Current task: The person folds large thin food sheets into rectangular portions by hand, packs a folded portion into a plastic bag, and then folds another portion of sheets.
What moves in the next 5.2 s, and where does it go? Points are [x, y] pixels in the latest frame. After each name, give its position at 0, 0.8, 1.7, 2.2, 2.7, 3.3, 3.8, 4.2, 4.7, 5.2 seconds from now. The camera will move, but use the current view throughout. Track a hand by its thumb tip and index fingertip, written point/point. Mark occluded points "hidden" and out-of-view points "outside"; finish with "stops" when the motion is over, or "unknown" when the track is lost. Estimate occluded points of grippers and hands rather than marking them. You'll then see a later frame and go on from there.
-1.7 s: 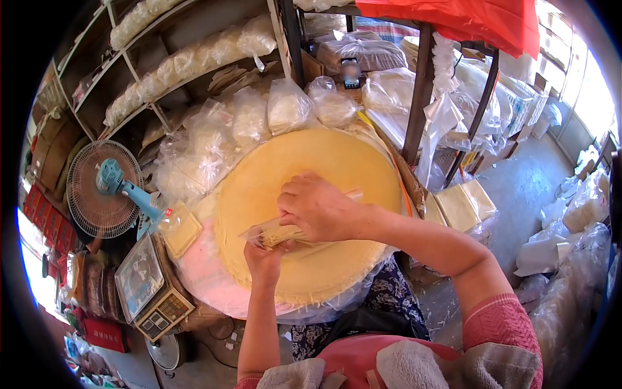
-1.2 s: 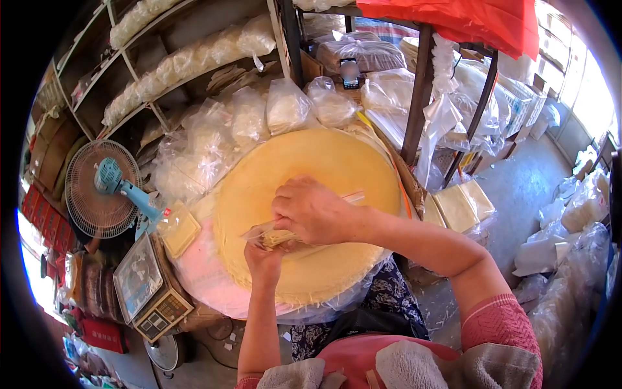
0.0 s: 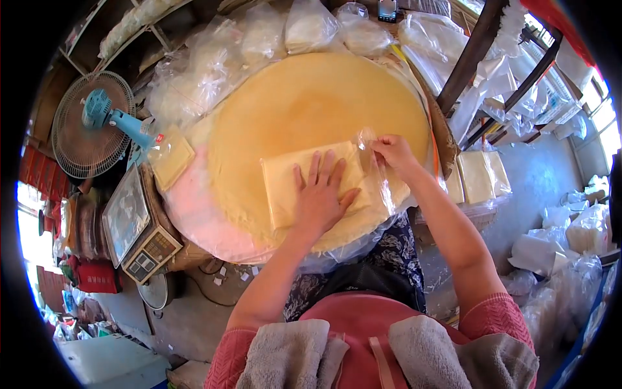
clear plastic bag of folded yellow sheets: [313, 184] [318, 183] [352, 207] [493, 207] [521, 184] [501, 172] stops
left hand: [354, 191]/[340, 162] [356, 249]/[361, 235] [326, 221]/[329, 206] [458, 262]/[468, 228] [425, 256]/[428, 241] [426, 256]/[431, 241] [421, 258]/[428, 244] [382, 257]/[387, 246] [319, 290]/[328, 281] [317, 287]/[327, 279]
right hand: [369, 144]/[372, 152] [364, 133]/[366, 138] [382, 278]/[380, 271] [487, 240]/[475, 227] [520, 203]/[518, 200] [499, 186]/[502, 192] [498, 208]/[501, 209] [409, 228]/[416, 213] [376, 242]/[404, 215] [379, 237]/[405, 210]

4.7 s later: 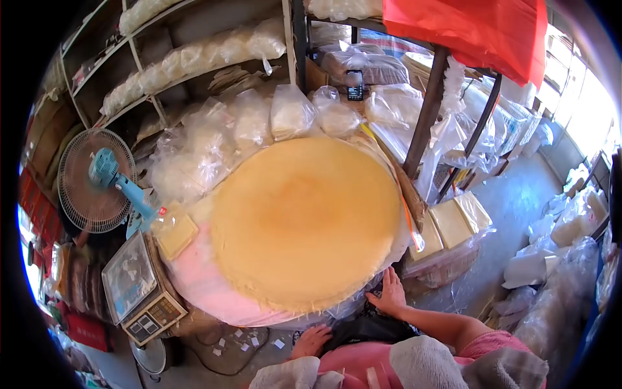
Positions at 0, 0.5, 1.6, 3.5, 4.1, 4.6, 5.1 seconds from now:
left hand: [323, 345]/[330, 336] [321, 342]/[329, 334] outside outside outside outside outside
right hand: [368, 296]/[388, 269] [369, 291]/[389, 265] [559, 298]/[586, 274] [417, 340]/[413, 350] [407, 343]/[406, 351] [448, 296]/[444, 308] [401, 348]/[394, 356]

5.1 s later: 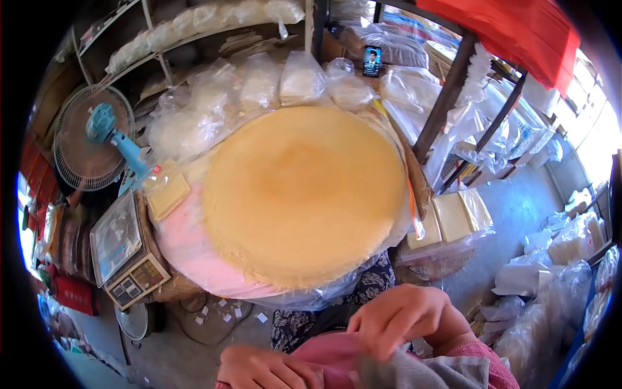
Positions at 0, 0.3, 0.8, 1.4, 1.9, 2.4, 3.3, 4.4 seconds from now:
large thin yellow food sheet: [303, 193] [303, 193] [303, 193] [303, 193] [303, 193] [301, 195] [299, 193] [305, 167]
left hand: outside outside outside/[327, 388] [323, 350]/[330, 339] [320, 314]/[320, 309] [314, 302]/[315, 297] [278, 271]/[277, 262] [291, 231]/[277, 212]
right hand: [397, 347]/[387, 355] [362, 368]/[346, 373] outside [324, 294]/[319, 291] [313, 270]/[313, 263] [311, 267]/[314, 265] [300, 259]/[303, 257] [303, 164]/[316, 160]

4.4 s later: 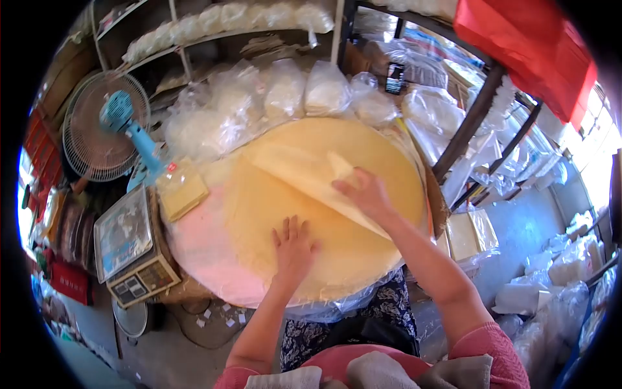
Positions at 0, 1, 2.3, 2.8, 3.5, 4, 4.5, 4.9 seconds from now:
large thin yellow food sheet: [328, 180] [328, 202] [324, 217] [329, 206] [335, 205] [341, 207] [320, 197] [318, 199]
left hand: [316, 244]/[302, 224] [263, 198]/[261, 186] [321, 222]/[316, 202] [316, 231]/[302, 210] [325, 239]/[314, 214] [334, 250]/[325, 224] [322, 244]/[309, 217] [316, 243]/[312, 230]
right hand: [339, 180]/[349, 176] [342, 279]/[332, 261] [382, 267]/[379, 266] [341, 263]/[339, 255] [385, 210]/[397, 216] [395, 225]/[399, 220] [335, 246]/[322, 225] [339, 206]/[345, 181]

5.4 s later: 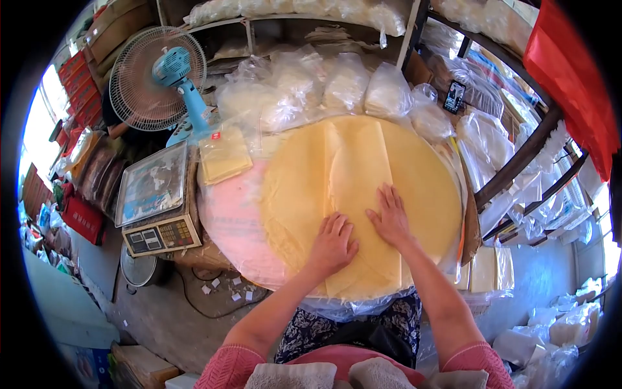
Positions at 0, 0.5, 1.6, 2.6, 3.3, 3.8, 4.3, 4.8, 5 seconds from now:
large thin yellow food sheet: [358, 194] [354, 190] [353, 192] [365, 208] [376, 215] [379, 215] [378, 210] [373, 205] [374, 222]
left hand: [355, 240]/[350, 226] [350, 245]/[347, 226] [351, 245]/[346, 227] [327, 277]/[342, 257] [334, 259]/[333, 248] [363, 263]/[361, 240] [357, 212]/[357, 198] [347, 166]/[348, 166] [340, 177]/[347, 175]
right hand: [369, 211]/[381, 190] [363, 231]/[368, 210] [360, 243]/[366, 223] [408, 260]/[392, 245] [404, 256]/[408, 260] [396, 250]/[405, 230] [405, 216]/[405, 206] [402, 171]/[405, 169] [408, 184]/[406, 178]

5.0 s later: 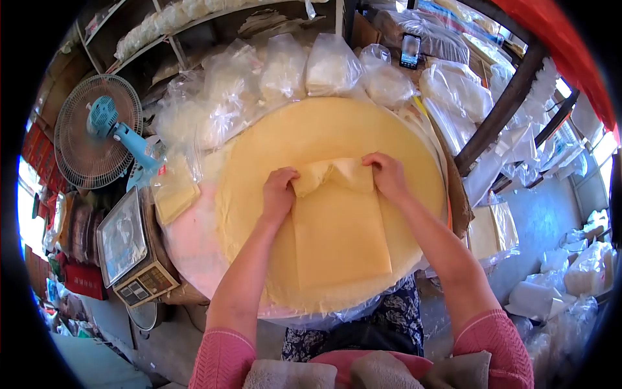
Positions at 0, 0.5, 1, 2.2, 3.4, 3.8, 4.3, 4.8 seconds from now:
large thin yellow food sheet: [339, 222] [337, 225] [337, 224] [334, 239] [338, 236] [281, 266] [128, 240] [121, 254]
left hand: [289, 181]/[295, 176] [320, 212]/[320, 193] [334, 259]/[332, 231] [297, 241]/[287, 235] [333, 229]/[324, 201] [273, 253]/[263, 236] [118, 243]/[114, 242] [163, 253]/[151, 240]
right hand: [370, 167]/[366, 162] [354, 197]/[338, 180] [333, 217]/[325, 194] [369, 223]/[369, 221] [353, 234]/[353, 210] [375, 228]/[375, 208] [372, 230]/[366, 216] [332, 287]/[329, 274]

